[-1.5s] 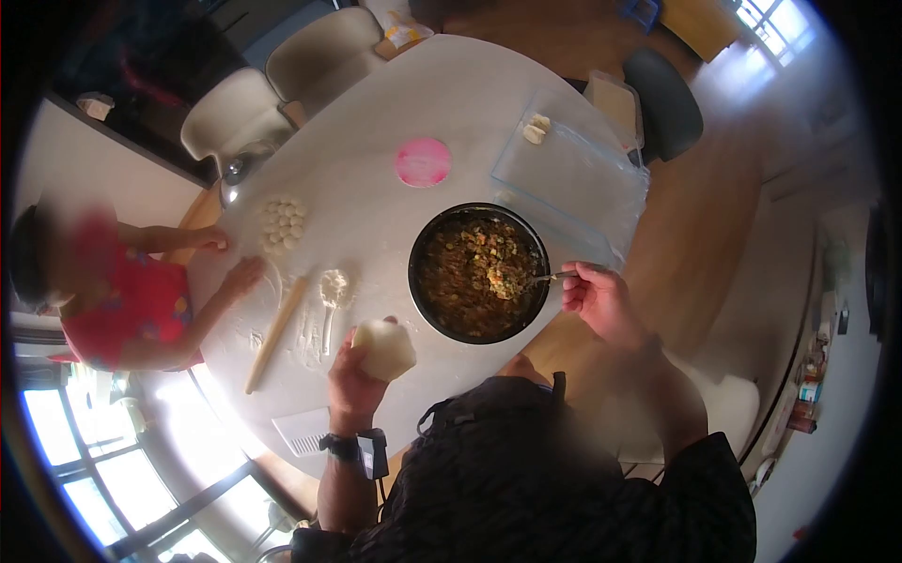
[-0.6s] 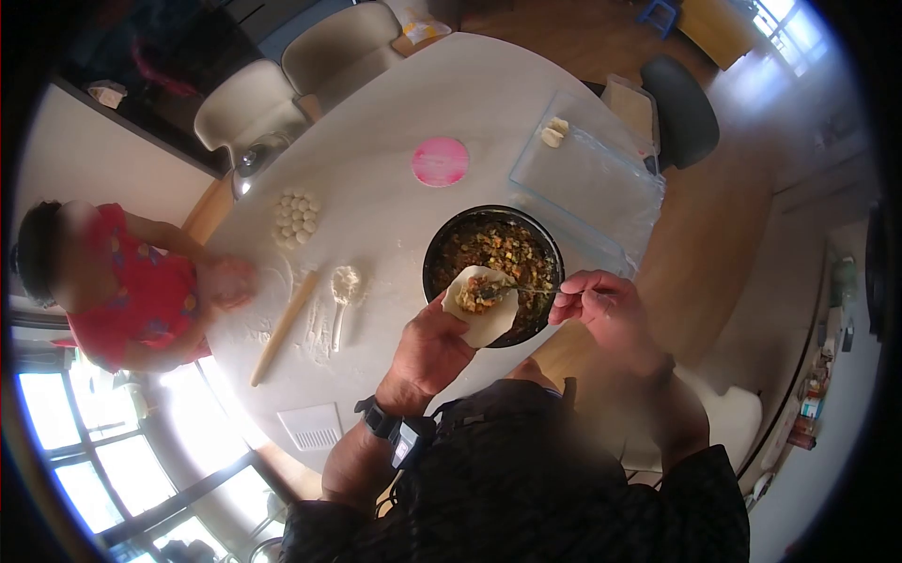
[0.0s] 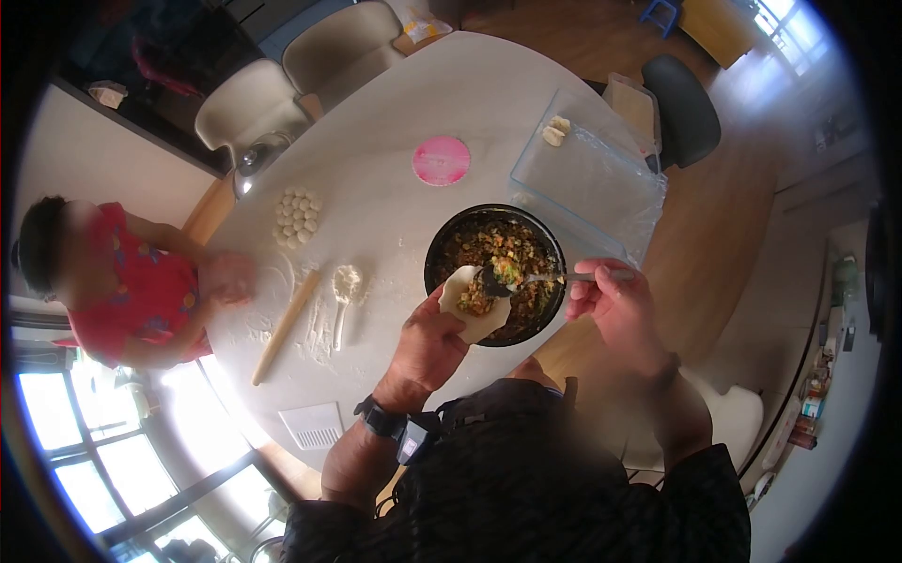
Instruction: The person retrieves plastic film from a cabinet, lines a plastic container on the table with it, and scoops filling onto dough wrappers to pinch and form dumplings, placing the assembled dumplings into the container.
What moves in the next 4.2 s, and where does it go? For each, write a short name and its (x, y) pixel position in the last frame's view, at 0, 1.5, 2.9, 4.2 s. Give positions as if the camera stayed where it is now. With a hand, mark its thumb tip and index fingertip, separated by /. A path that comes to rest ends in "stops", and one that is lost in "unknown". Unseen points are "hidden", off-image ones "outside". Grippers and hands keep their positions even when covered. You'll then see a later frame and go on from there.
round dumpling wrapper: (475, 303) (512, 316) (512, 326) (518, 330)
metal spoon: (530, 279) (564, 292) stops
left hand: (462, 325)/(477, 272) (490, 353)/(516, 284) (508, 323)/(514, 312) (506, 327)/(513, 318)
right hand: (600, 271)/(577, 268) (534, 355)/(527, 348) (531, 323)/(540, 316) (543, 330)/(535, 323)

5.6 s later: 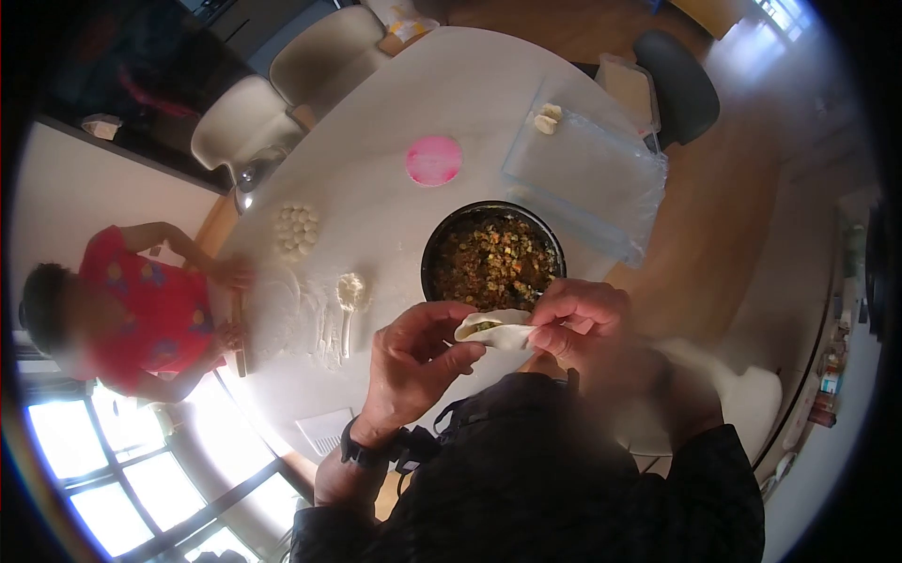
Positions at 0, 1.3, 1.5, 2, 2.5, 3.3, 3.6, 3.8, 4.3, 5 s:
round dumpling wrapper: (496, 329) (503, 342) (503, 345) (500, 346) (502, 344) (508, 345) (506, 349) (510, 352) (533, 353) (587, 332)
left hand: (484, 350)/(468, 309) (486, 353)/(491, 335) (486, 354)/(490, 338) (488, 359)/(487, 331) (508, 371)/(502, 299) (521, 368)/(514, 282) (526, 372)/(518, 283) (527, 375)/(522, 283) (547, 375)/(554, 280) (587, 357)/(597, 266)
right hand: (530, 339)/(532, 329) (521, 357)/(521, 347) (517, 362)/(519, 352) (508, 363)/(508, 340) (515, 349)/(519, 342) (511, 356)/(511, 332) (520, 360)/(522, 334) (522, 374)/(523, 343) (529, 379)/(537, 345) (595, 352)/(608, 317)

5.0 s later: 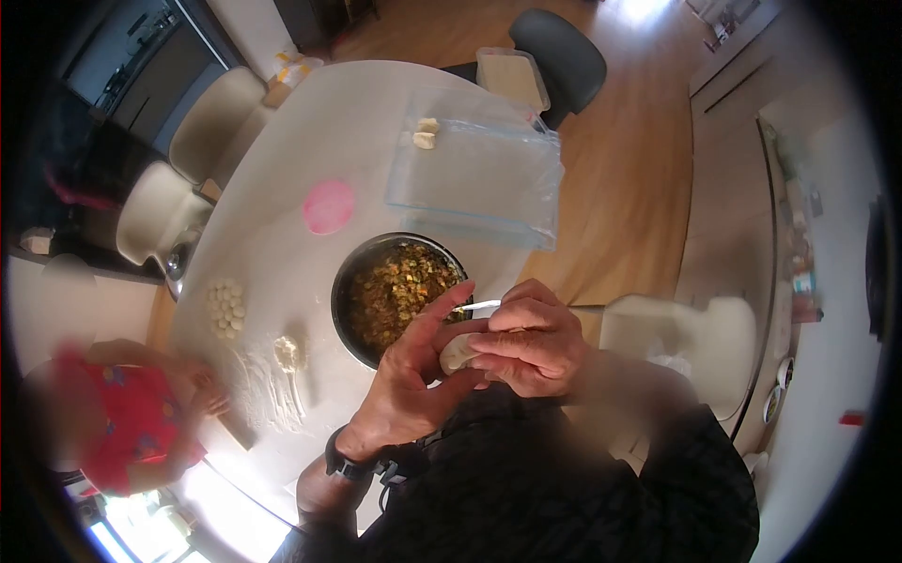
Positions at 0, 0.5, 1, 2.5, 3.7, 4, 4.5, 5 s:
round dumpling wrapper: (461, 353) (471, 293) (470, 255) (409, 181) (409, 191) stops
metal spoon: (469, 307) (469, 307) (469, 307) (469, 307) (450, 301) (431, 312) (443, 332) (449, 321)
left hand: (480, 372)/(463, 283) (479, 307)/(466, 245) (484, 276)/(477, 212) (319, 304)/(315, 287) (289, 385)/(288, 382) (296, 395)/(295, 390) (310, 406)/(308, 398) (311, 405)/(311, 396)
right hand: (480, 368)/(476, 334) (562, 206)/(516, 228) (484, 273)/(474, 218) (416, 186)/(413, 180) (449, 297)/(442, 291) (437, 319)/(424, 314) (442, 341)/(436, 337) (463, 299)/(457, 307)

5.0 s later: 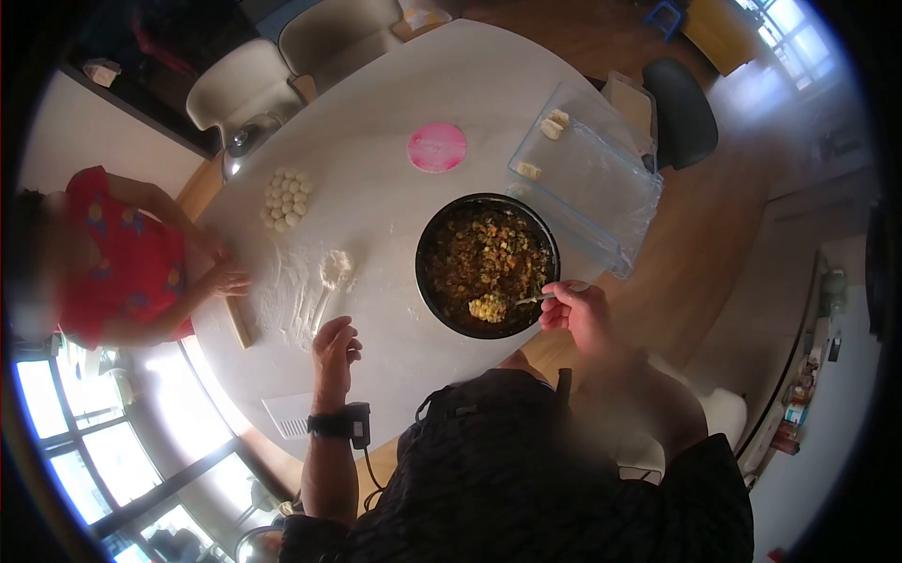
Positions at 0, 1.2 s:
metal spoon: (520, 301) (540, 282)
right hand: (559, 285)/(546, 291) (577, 271)/(565, 275)

